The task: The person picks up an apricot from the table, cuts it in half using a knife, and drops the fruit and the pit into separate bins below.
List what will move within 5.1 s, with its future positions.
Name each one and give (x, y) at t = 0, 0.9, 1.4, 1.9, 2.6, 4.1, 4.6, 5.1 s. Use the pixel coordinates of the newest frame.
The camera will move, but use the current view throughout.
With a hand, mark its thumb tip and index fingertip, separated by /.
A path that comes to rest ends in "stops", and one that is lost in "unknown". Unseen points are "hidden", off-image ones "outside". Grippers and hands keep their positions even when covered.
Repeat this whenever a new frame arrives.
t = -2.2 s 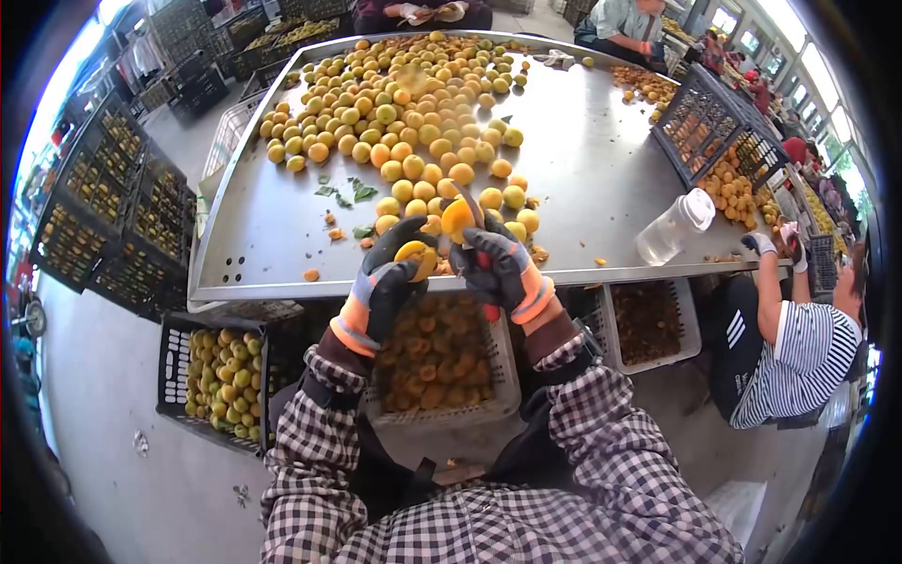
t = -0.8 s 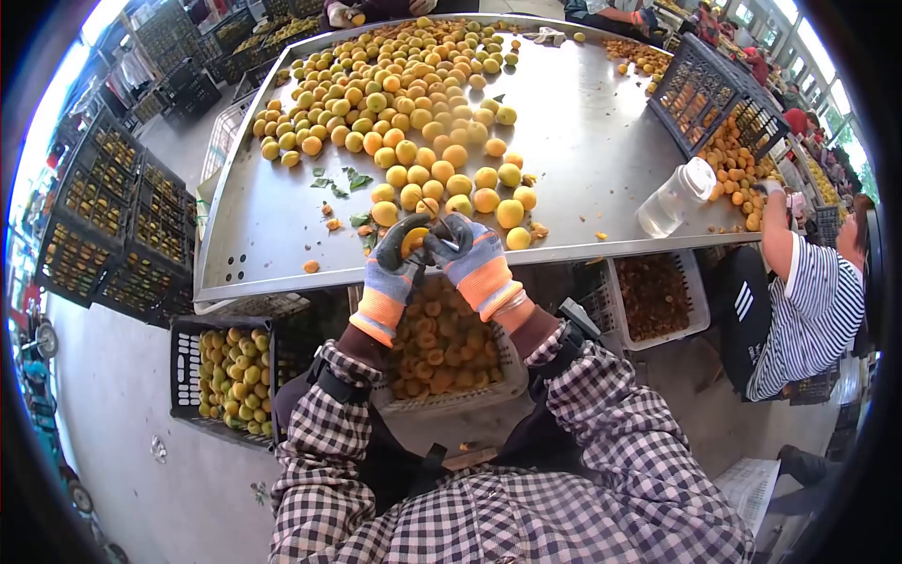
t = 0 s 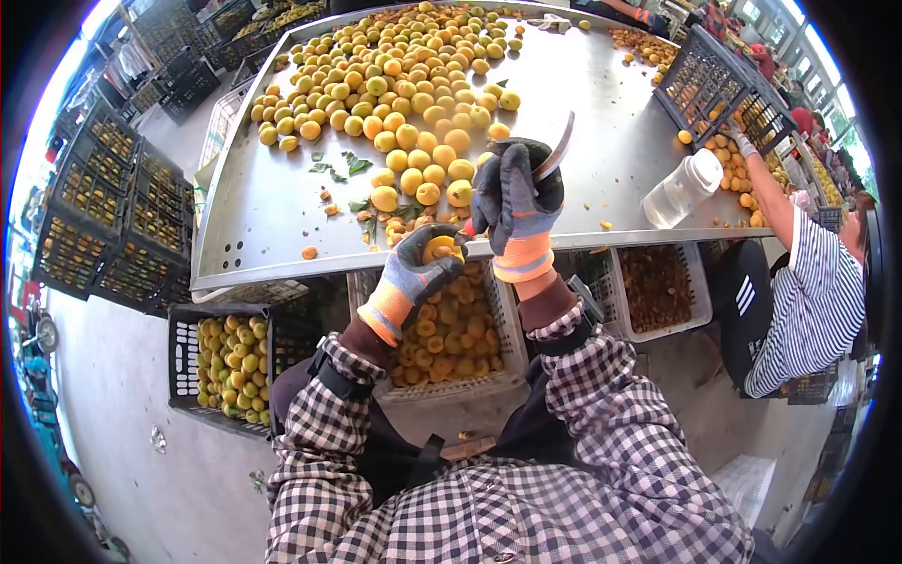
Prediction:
curved knife with red handle: (543, 169) (522, 161) (514, 173) (502, 183) (505, 145) (484, 163) (470, 166) (465, 174)
left hand: (460, 262)/(458, 232) (456, 258)/(452, 231) (453, 262)/(456, 230) (444, 266)/(451, 230) (446, 254)/(438, 226) (456, 267)/(453, 251) (418, 275)/(420, 245) (420, 251)/(416, 219)
right hand: (513, 151)/(501, 149) (503, 155)/(487, 158) (498, 158)/(487, 170) (488, 168)/(478, 179) (477, 145)/(458, 138) (457, 168)/(444, 166) (456, 162)/(446, 180) (452, 156)/(452, 174)

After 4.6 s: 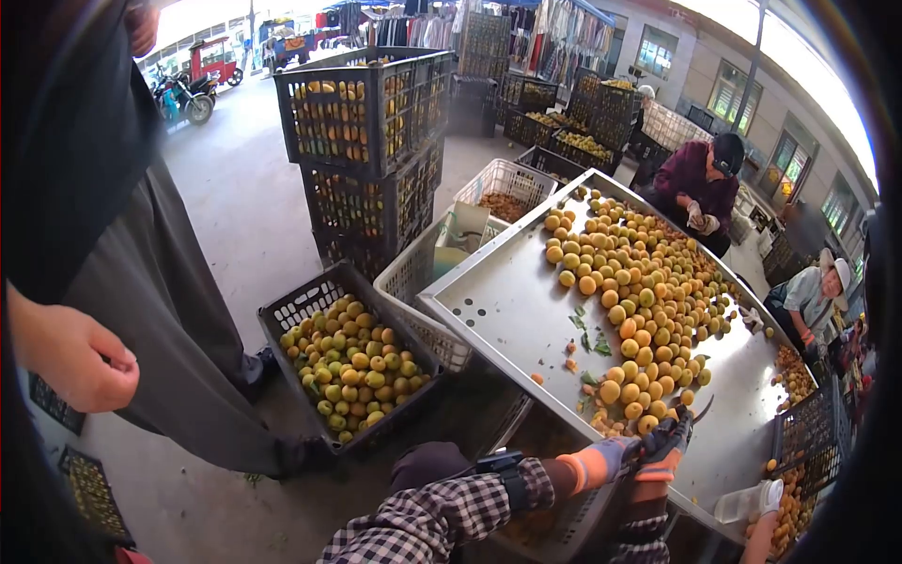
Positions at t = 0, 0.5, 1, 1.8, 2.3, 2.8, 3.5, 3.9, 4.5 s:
curved knife with red handle: (691, 423) (677, 421) (687, 422) (709, 433) (709, 436) (676, 430) (656, 436) (646, 433) (651, 418)
orange apricot: hidden hidden (636, 431) (617, 452) hidden hidden hidden hidden hidden
yellow apricot: (609, 392) (609, 392) (609, 392) (609, 392) (612, 392) (649, 402) (644, 416) (649, 421) (656, 413)
left hand: (632, 467)/(644, 450) (636, 453)/(649, 433) (633, 427)/(640, 415) (632, 434)/(631, 437) (606, 392)/(623, 383) (648, 420)/(657, 394) (643, 439)/(659, 408) (653, 437)/(660, 410) (663, 413)/(664, 406)
right hand: (685, 414)/(674, 421) (678, 405)/(672, 416) (688, 405)/(681, 408) (704, 427)/(698, 424) (705, 430)/(695, 426) (667, 440)/(663, 434) (647, 461)/(654, 448) (631, 454)/(639, 438) (632, 447)/(636, 435)

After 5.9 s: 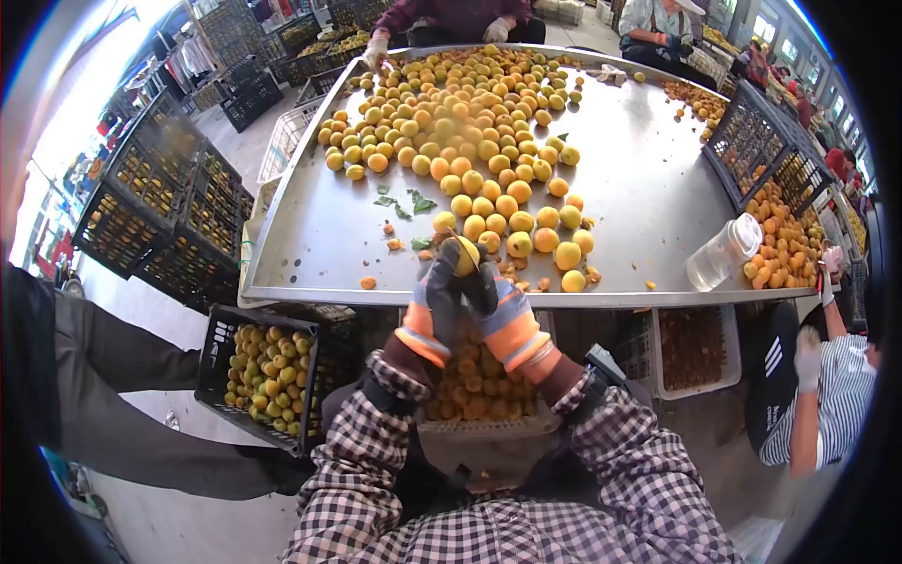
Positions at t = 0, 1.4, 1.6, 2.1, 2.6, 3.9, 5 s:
curved knife with red handle: (475, 261) (484, 259) (477, 263) (480, 266) (517, 255) (523, 232) (590, 220)
yellow apricot: (461, 257) (477, 263) (468, 259) (475, 264) (479, 257) (467, 264) (507, 288)
left hand: (448, 248)/(481, 259) (478, 253)/(482, 246) (482, 262)/(477, 243) (477, 273)/(473, 230) (464, 263)/(467, 231) (474, 269)/(473, 244) (523, 299)/(520, 270)
right hand: (470, 299)/(470, 283) (489, 291)/(490, 248) (485, 297)/(478, 279) (478, 290)/(482, 252) (501, 265)/(502, 231) (503, 241)/(509, 227) (553, 219)/(551, 201)

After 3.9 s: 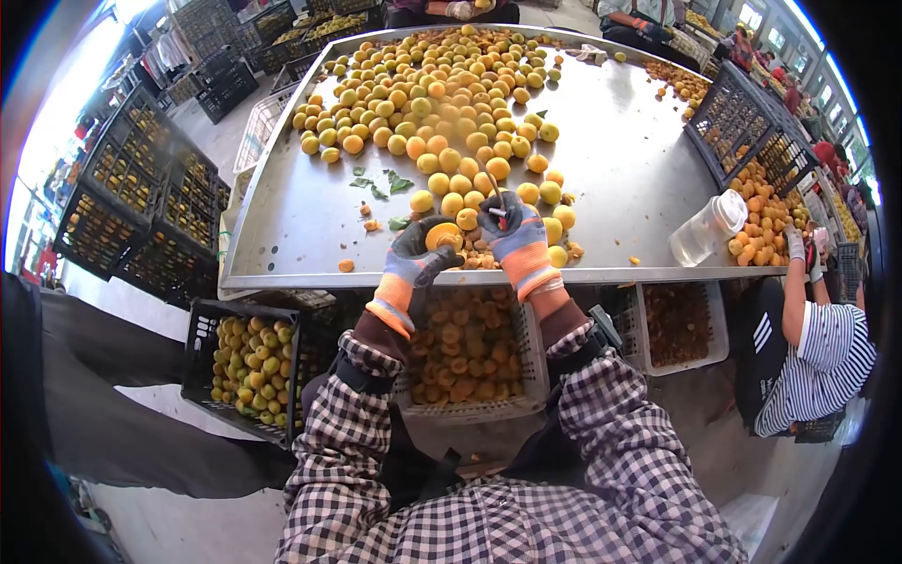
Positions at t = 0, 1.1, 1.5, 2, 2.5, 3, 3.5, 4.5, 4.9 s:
curved knife with red handle: (500, 206) (568, 188) (564, 183) (554, 206) (565, 178) (559, 183) (580, 173) (546, 179) (486, 217)
yellow apricot: (444, 240) (485, 262) (484, 265) (494, 267) (483, 249) (473, 223) (449, 240) hidden hidden
yellow-green apricot: (421, 202) (421, 202) (421, 202) (421, 202) (421, 202) (421, 202) (421, 202) (424, 189) (444, 210)
left hand: (450, 244)/(449, 219) (502, 273)/(498, 243) (495, 277)/(495, 246) (493, 282)/(503, 244) (497, 263)/(493, 230) (477, 228)/(475, 215) (447, 233)/(453, 223) (427, 200)/(421, 184) (431, 212)/(451, 191)
right hand: (480, 215)/(486, 201) (529, 187)/(528, 169) (542, 177)/(531, 176) (542, 188)/(537, 201) (545, 169)/(533, 176) (536, 166)/(523, 178) (556, 166)/(552, 163) (531, 192)/(522, 194) (488, 248)/(484, 233)

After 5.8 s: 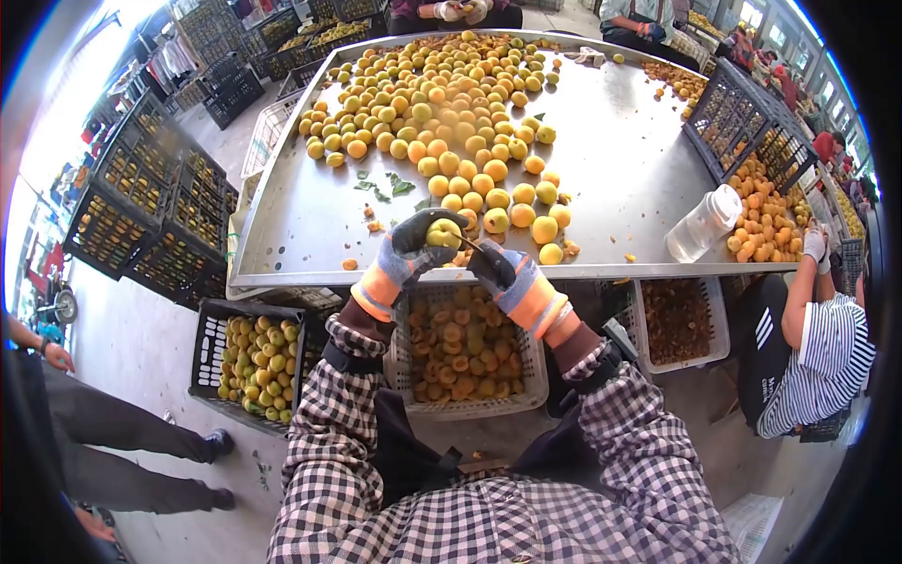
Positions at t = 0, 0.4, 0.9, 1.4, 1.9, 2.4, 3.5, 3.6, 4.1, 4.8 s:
yellow-green apricot: (443, 235) (447, 233) (447, 238) (451, 236) (454, 235) (459, 234) (459, 237) (459, 238) (464, 243) (461, 246)
left hand: (453, 255)/(455, 218) (450, 242)/(462, 218) (449, 245)/(457, 218) (446, 239)/(461, 222) (441, 230)/(469, 229) (445, 221)/(477, 234) (464, 243)/(464, 235) (461, 243)/(462, 234) (450, 253)/(460, 237) (459, 260)/(455, 220)
right hand: (478, 277)/(472, 254) (473, 272)/(470, 252) (465, 281)/(463, 258) (456, 275)/(454, 256) (453, 276)/(455, 260) (458, 274)/(457, 256) (465, 273)/(465, 241) (460, 274)/(462, 255) (463, 266)/(468, 221) (456, 273)/(456, 231)

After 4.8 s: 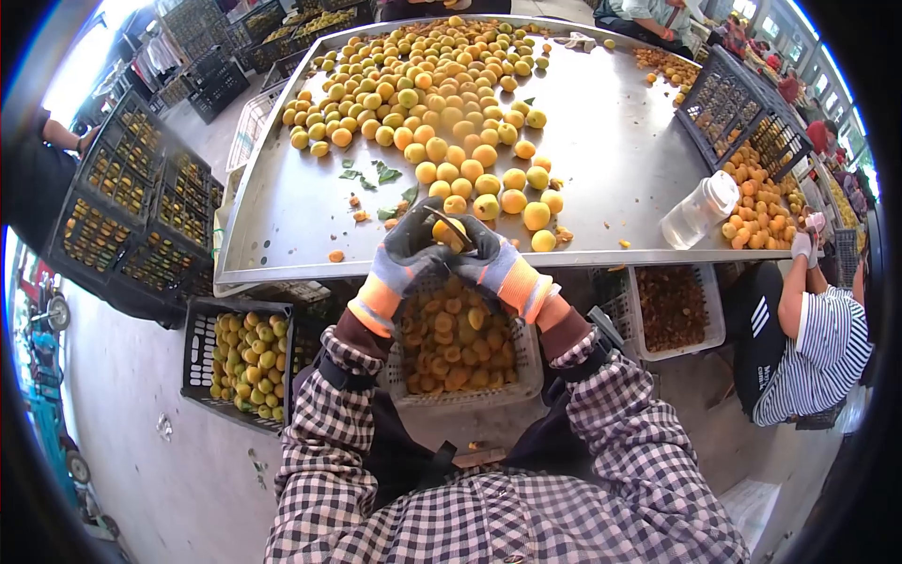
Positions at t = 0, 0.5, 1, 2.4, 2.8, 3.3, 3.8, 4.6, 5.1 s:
curved knife with red handle: (457, 231) (548, 188) (555, 184) (508, 145) (512, 151) (510, 146) (487, 134) (447, 177) (517, 167)
yellow-green apricot: (448, 234) (455, 254) (468, 258) (444, 247) (440, 240) (438, 237) (436, 233) (406, 188) (422, 208)
left hand: (446, 248)/(442, 207) (463, 262)/(465, 245) (483, 271)/(483, 245) (450, 241)/(444, 225) (435, 224)/(438, 220) (436, 211)/(444, 219) (451, 233)/(448, 209) (406, 182)/(420, 174) (421, 199)/(437, 195)
right hand: (444, 262)/(443, 218) (514, 177)/(508, 166) (524, 174)/(510, 163) (489, 143)/(473, 146) (494, 142)/(478, 146) (490, 141)/(481, 144) (464, 134)/(452, 135) (418, 200)/(436, 183) (499, 181)/(504, 174)

